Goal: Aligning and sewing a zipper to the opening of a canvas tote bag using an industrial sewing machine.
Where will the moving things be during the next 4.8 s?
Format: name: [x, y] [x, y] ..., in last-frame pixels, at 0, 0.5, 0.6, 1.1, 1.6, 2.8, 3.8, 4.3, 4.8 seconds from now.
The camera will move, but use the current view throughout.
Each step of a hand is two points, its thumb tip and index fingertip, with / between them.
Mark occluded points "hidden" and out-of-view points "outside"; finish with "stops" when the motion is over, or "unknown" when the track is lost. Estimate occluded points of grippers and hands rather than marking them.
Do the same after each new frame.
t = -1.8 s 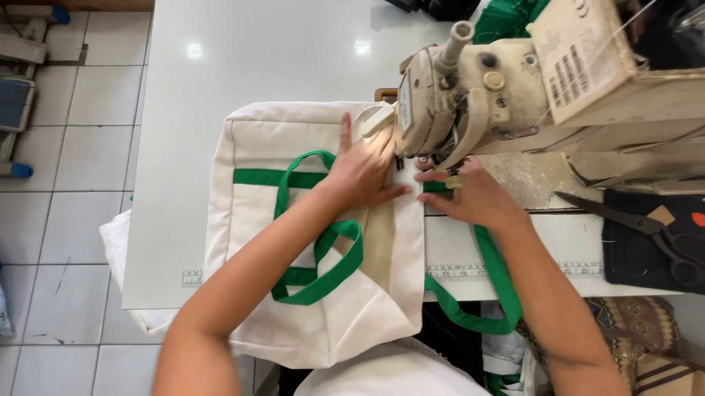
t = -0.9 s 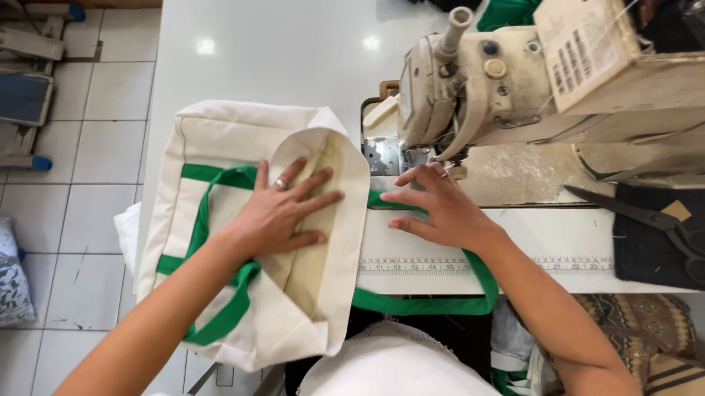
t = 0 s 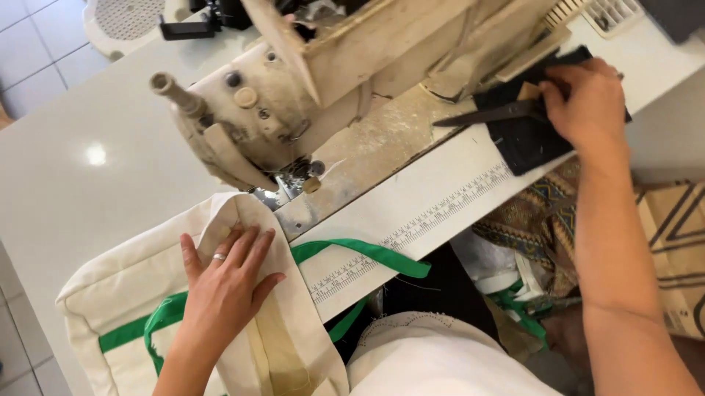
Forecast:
white canvas tote bag with green handles: [198, 324] [197, 345] [201, 342] [192, 333] [187, 335] [184, 319] [194, 339] [196, 337] [195, 344]
small brown cardboard template: [530, 93] [411, 160] [386, 174] [248, 251] [252, 251] [263, 245] [259, 249] hidden hidden
orange tailor's chalk: [559, 77] [559, 77] [559, 77] [559, 77] [559, 77] [559, 77] [229, 250] hidden hidden
left hand: [281, 273]/[268, 232] [264, 284]/[253, 266] [260, 274]/[255, 267] [261, 275]/[247, 264] [258, 276]/[254, 265] [262, 283]/[270, 253] [267, 288]/[263, 253] [271, 284]/[268, 252] [260, 282]/[261, 261]

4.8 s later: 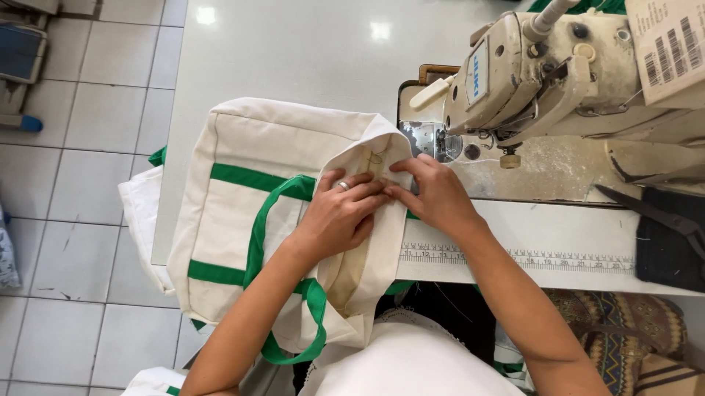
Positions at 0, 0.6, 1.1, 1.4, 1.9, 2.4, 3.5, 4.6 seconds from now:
small brown cardboard template: hidden [395, 197] [336, 187] [336, 185] [333, 182] [334, 184] [331, 177] [334, 178]
left hand: [371, 212]/[384, 196] [334, 192]/[320, 179] [331, 209]/[324, 195] [332, 195]/[326, 198] [318, 176]/[329, 156] [325, 187]/[329, 155] [325, 187]/[333, 179] [324, 186]/[327, 166]
right hand: [391, 184]/[395, 171] [393, 204]/[400, 184] [337, 186]/[345, 179] [334, 180]/[342, 170] [331, 176]/[335, 167] [330, 177]/[337, 165] [343, 164]/[339, 154] [358, 154]/[350, 153]

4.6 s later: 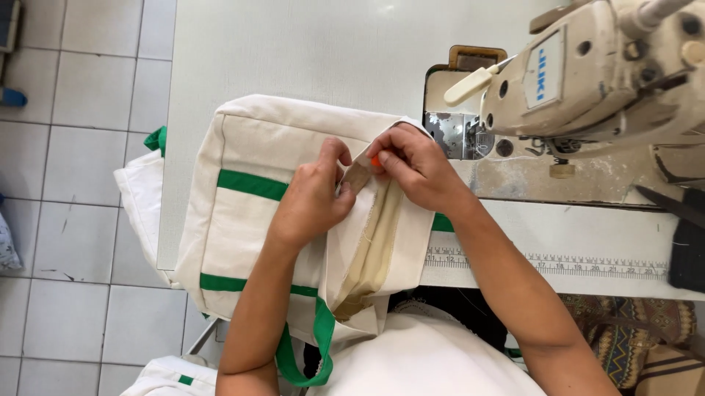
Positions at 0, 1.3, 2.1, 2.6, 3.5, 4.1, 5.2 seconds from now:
white canvas tote bag with green handles: [303, 218] [317, 186] [288, 175] [286, 180] stops
small brown cardboard template: [355, 179] [558, 240] [394, 231] [397, 215] [369, 249] [369, 249] [375, 246]
orange tailor's chalk: [376, 162] hidden hidden hidden hidden [443, 231] [444, 236]
left hand: [344, 188]/[346, 166] [378, 102]/[371, 80] [383, 282]/[390, 271] [367, 281]/[372, 258] [363, 283]/[366, 259] [361, 282]/[368, 258] [367, 257]/[370, 253]
right hand: [382, 153]/[373, 153] [573, 228]/[567, 234] [410, 220]/[401, 235] [412, 207]/[409, 220] [375, 247]/[392, 246] [440, 242]/[435, 226] [434, 241]/[430, 230]

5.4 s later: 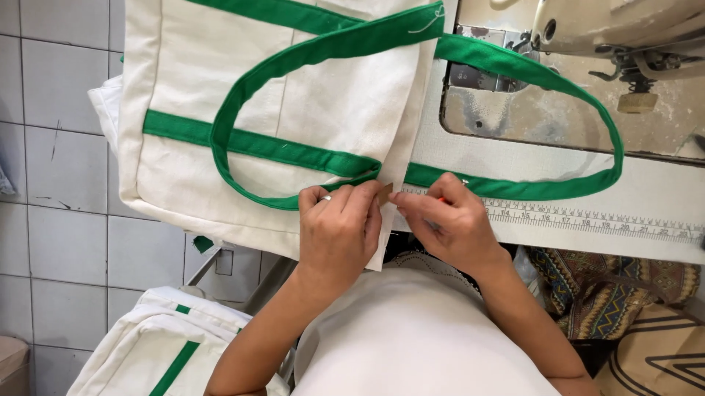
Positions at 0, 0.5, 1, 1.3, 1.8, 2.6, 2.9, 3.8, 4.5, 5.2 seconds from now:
left hand: [373, 200]/[381, 191] [380, 210]/[379, 198] [387, 225]/[392, 216] [362, 197]/[361, 188] [377, 226]/[377, 206] [364, 225]/[380, 196] [361, 202]/[359, 155] [332, 212]/[334, 204] [352, 217]/[369, 203] [362, 222]/[382, 201]
right hand: [408, 206]/[400, 196] [397, 207]/[391, 195] [390, 211]/[391, 198] [389, 209]/[394, 194] [389, 206]/[393, 190] [390, 204]/[393, 192] [390, 202]/[394, 194] [389, 203]/[389, 177] [397, 188]/[385, 185] [394, 178]/[388, 167]

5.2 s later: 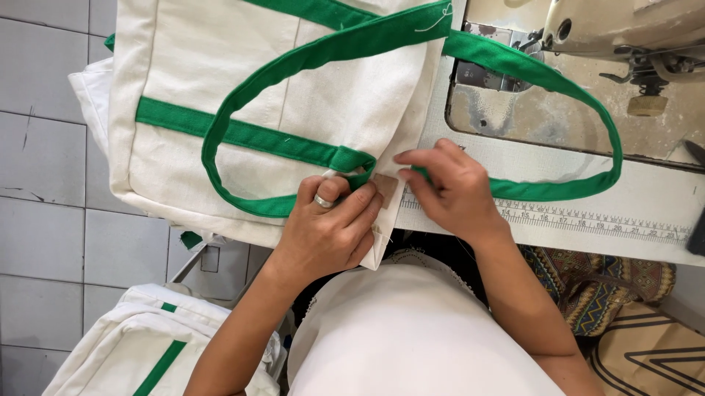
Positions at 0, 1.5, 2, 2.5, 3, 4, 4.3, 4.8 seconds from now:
white canvas tote bag with green handles: [278, 93] [278, 96] [275, 99] [274, 103] [278, 100] [281, 121] [275, 121] [276, 128]
small brown cardboard template: [384, 189] [386, 186] hidden hidden hidden hidden [361, 194] [318, 220]
orange tailor's chalk: hidden hidden hidden hidden hidden hidden [402, 180] [373, 201]
left hand: [368, 218]/[389, 197] [369, 200]/[385, 189] [365, 198]/[389, 174] [365, 199]/[385, 171] [381, 217]/[390, 180] [333, 207]/[320, 171] [309, 203]/[310, 180] [308, 210]/[316, 207]
right hand: [401, 174]/[395, 162] [386, 208]/[384, 206] [381, 208]/[373, 213] [376, 208]/[385, 224] [421, 187]/[409, 181] [354, 214]/[331, 193] [345, 210]/[347, 179] [315, 211]/[334, 196]

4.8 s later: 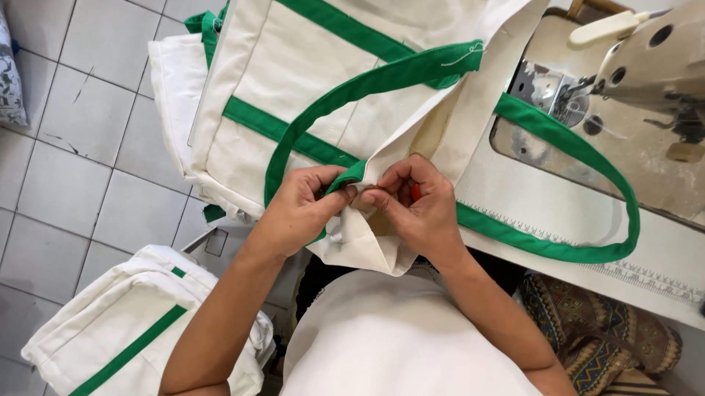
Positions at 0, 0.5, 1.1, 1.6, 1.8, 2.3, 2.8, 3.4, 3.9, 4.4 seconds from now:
white canvas tote bag with green handles: [347, 110] [341, 113] [339, 117] [341, 120] [345, 121] [346, 121] [350, 121] [335, 106] [338, 95] [350, 101]
small brown cardboard template: [362, 200] [365, 203] [369, 206] [370, 204] [369, 204] [366, 206] [365, 204] [572, 192] outside outside
orange tailor's chalk: [416, 192] [412, 196] [404, 211] [396, 225] [387, 225] [365, 225] [358, 221] hidden hidden outside
left hand: [357, 188]/[366, 186] [366, 197]/[359, 203] [368, 188]/[365, 201] [365, 190]/[358, 203] [368, 190]/[349, 205] [364, 193]/[354, 204] [363, 193]/[353, 204] [369, 195]/[363, 204] [413, 210]/[401, 146] [460, 381]/[457, 385]
right hand: [362, 191]/[381, 182] [360, 197]/[381, 189] [368, 200]/[382, 198] [399, 232]/[388, 215] [389, 255]/[358, 233] [372, 232]/[371, 226] [365, 223]/[361, 233] [389, 211]/[405, 197] [701, 176]/outside [691, 173]/outside

